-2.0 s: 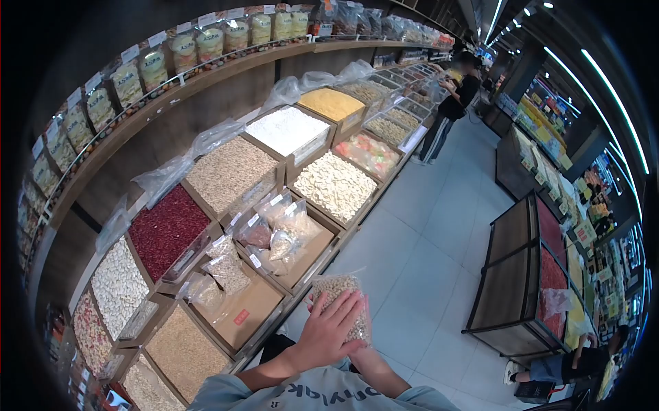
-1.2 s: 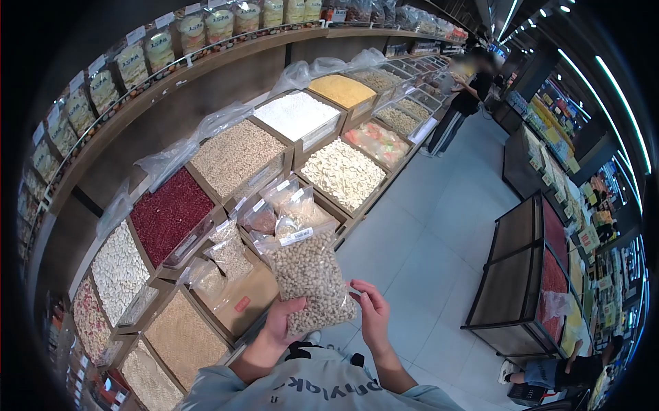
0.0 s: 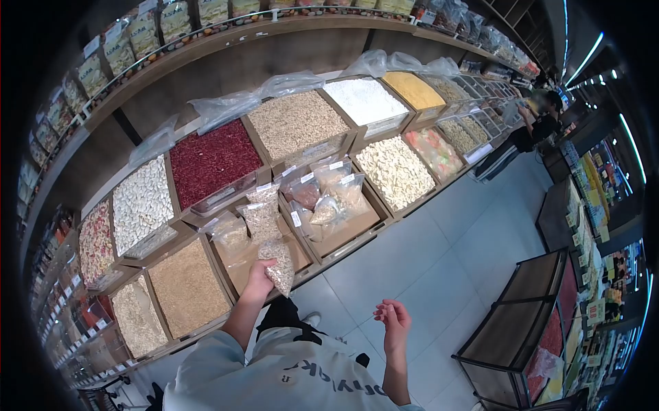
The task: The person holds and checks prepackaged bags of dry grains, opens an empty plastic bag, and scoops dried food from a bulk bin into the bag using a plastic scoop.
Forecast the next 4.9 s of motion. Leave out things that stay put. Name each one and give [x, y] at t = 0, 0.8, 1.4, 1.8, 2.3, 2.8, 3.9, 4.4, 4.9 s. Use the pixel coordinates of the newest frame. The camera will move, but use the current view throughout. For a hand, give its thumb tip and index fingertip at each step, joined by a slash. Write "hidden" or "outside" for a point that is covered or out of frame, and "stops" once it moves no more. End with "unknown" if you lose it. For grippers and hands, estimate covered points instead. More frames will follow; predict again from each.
zip bag of beige beans: [276, 264] [260, 247] stops
zip bag of reddish-brown grain: [303, 192] [303, 192] [303, 192] [313, 187] [370, 167] [387, 157] [401, 171] [404, 175] [408, 176]
left hand: [273, 262]/[276, 253] [314, 242]/[307, 233] [308, 189]/[293, 175] [320, 172]/[317, 173] [357, 111]/[365, 114] [357, 125]/[393, 124] [403, 139]/[403, 137] [398, 140]/[405, 140] [398, 137]/[411, 140]
right hand: [391, 305]/[384, 302] [405, 323]/[402, 318] [424, 282]/[422, 279] [430, 229]/[429, 227] [384, 176]/[377, 150] [413, 136]/[405, 136] [428, 167]/[416, 165] stops

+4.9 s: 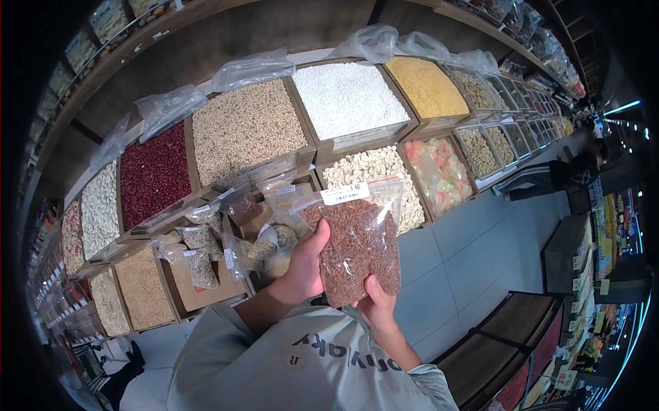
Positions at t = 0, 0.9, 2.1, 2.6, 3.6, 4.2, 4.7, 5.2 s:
zip bag of reddish-brown grain: [357, 246] [334, 243] hidden [349, 263] [347, 257] [346, 261] [347, 271] [348, 272]
right hand: [369, 277]/[364, 249] [338, 314]/[346, 284] unknown

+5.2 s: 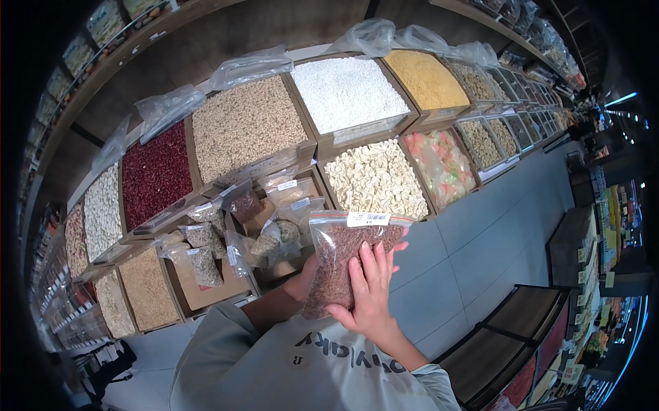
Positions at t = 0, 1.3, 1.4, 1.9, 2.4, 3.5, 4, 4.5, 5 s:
zip bag of reddish-brown grain: [350, 263] [374, 267] [377, 266] [388, 274] [388, 278] [252, 211] stops
thin clear plastic bag with some oats: [275, 238] [275, 238] [275, 238] [275, 238] [275, 238] [275, 238] [275, 238] [276, 234] [296, 295]
left hand: [336, 227]/[393, 229] [371, 254]/[368, 212] [379, 259]/[377, 216] [388, 260]/[399, 240] [389, 268]/[408, 240] [243, 209]/[243, 205] [289, 246]/[280, 220] [277, 237]/[279, 225] [284, 268]/[293, 267]
right hand: [323, 308]/[348, 259] [416, 246]/[385, 239] [421, 241]/[390, 235] [433, 250]/[410, 243] [437, 262]/[404, 253] [370, 256]/[364, 253] [364, 260]/[359, 256] [361, 269]/[356, 265] [339, 287]/[329, 267]

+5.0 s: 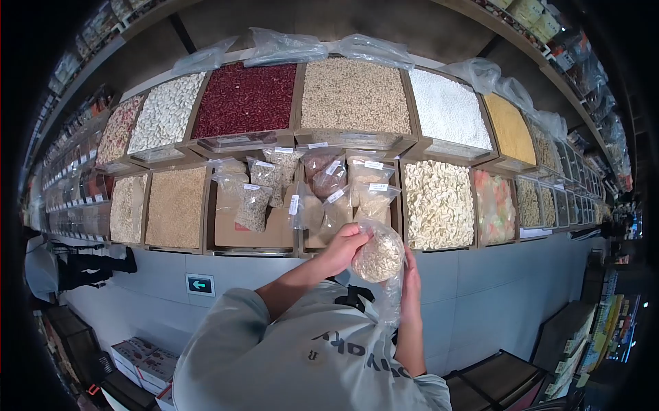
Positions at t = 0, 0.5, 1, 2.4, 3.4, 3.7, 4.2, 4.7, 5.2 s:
thin clear plastic bag with some oats: [378, 259] [316, 333] [221, 392] [85, 295] [84, 223] [84, 217] [88, 215] [90, 215] [98, 215]
left hand: [369, 231]/[378, 234] [308, 290]/[327, 294] [186, 321]/[214, 318] [100, 304]/[100, 300] [89, 228]/[93, 227] [96, 230]/[108, 222] [106, 232]/[116, 230] [109, 233]/[115, 232] [118, 234]/[122, 237]
right hand: [413, 266]/[403, 248] [344, 345]/[341, 338] [250, 389]/[247, 383] [74, 289]/[80, 276] [100, 231]/[100, 231] [84, 227]/[85, 231] [80, 214]/[84, 217] [86, 212]/[88, 209] [95, 232]/[98, 224]

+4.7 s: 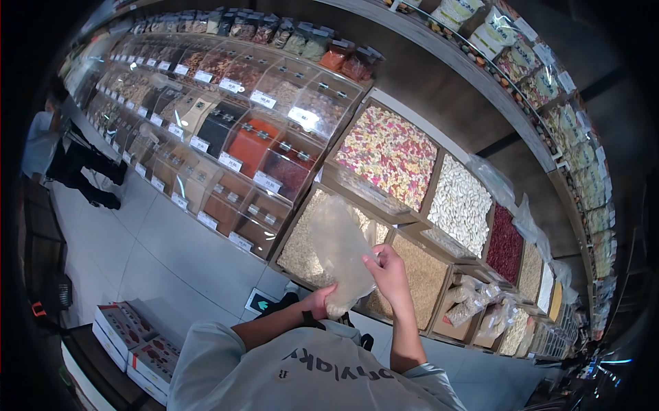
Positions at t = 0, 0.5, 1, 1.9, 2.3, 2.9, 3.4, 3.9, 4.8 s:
thin clear plastic bag with some oats: [342, 253] [340, 254] [345, 251] [348, 248] [346, 246] [346, 242] [353, 233] [371, 245] [396, 265]
left hand: [336, 282]/[352, 287] [334, 282]/[347, 292] [341, 281]/[357, 292] [348, 278]/[361, 281] [351, 277]/[362, 280] [351, 270]/[364, 275] [338, 261]/[350, 266] [331, 261]/[344, 267] [321, 256]/[338, 261]
right hand: [367, 259]/[373, 257] [345, 286]/[356, 276] [362, 271]/[361, 274] [360, 283]/[364, 277] [354, 283]/[360, 278] [362, 274]/[364, 272] [374, 262]/[375, 260] [385, 263]/[383, 263] [433, 274]/[430, 277]

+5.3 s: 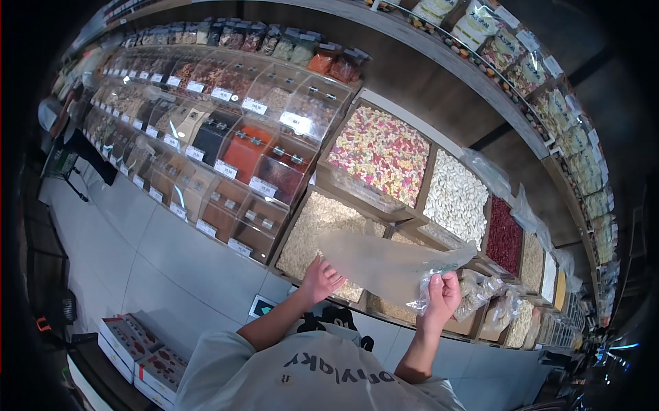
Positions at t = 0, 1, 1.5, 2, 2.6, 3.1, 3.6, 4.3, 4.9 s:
thin clear plastic bag with some oats: [391, 267] [383, 283] [393, 286] [357, 267] [349, 276] [375, 270] [368, 268] [370, 274] [393, 282]
left hand: [319, 255]/[335, 259] [334, 265]/[346, 263] [347, 267]/[350, 256] [358, 273]/[356, 272] [359, 301]/[351, 297] [338, 254]/[342, 259] [344, 255]/[344, 259] [333, 244]/[329, 257] [354, 284]/[349, 280]
right hand: [435, 273]/[434, 276] [428, 295]/[427, 296] [468, 285]/[461, 279] [366, 312]/[394, 291] [400, 281]/[398, 282] [415, 291]/[415, 289] [409, 283]/[408, 289] [420, 293]/[417, 300] [448, 297]/[442, 286]

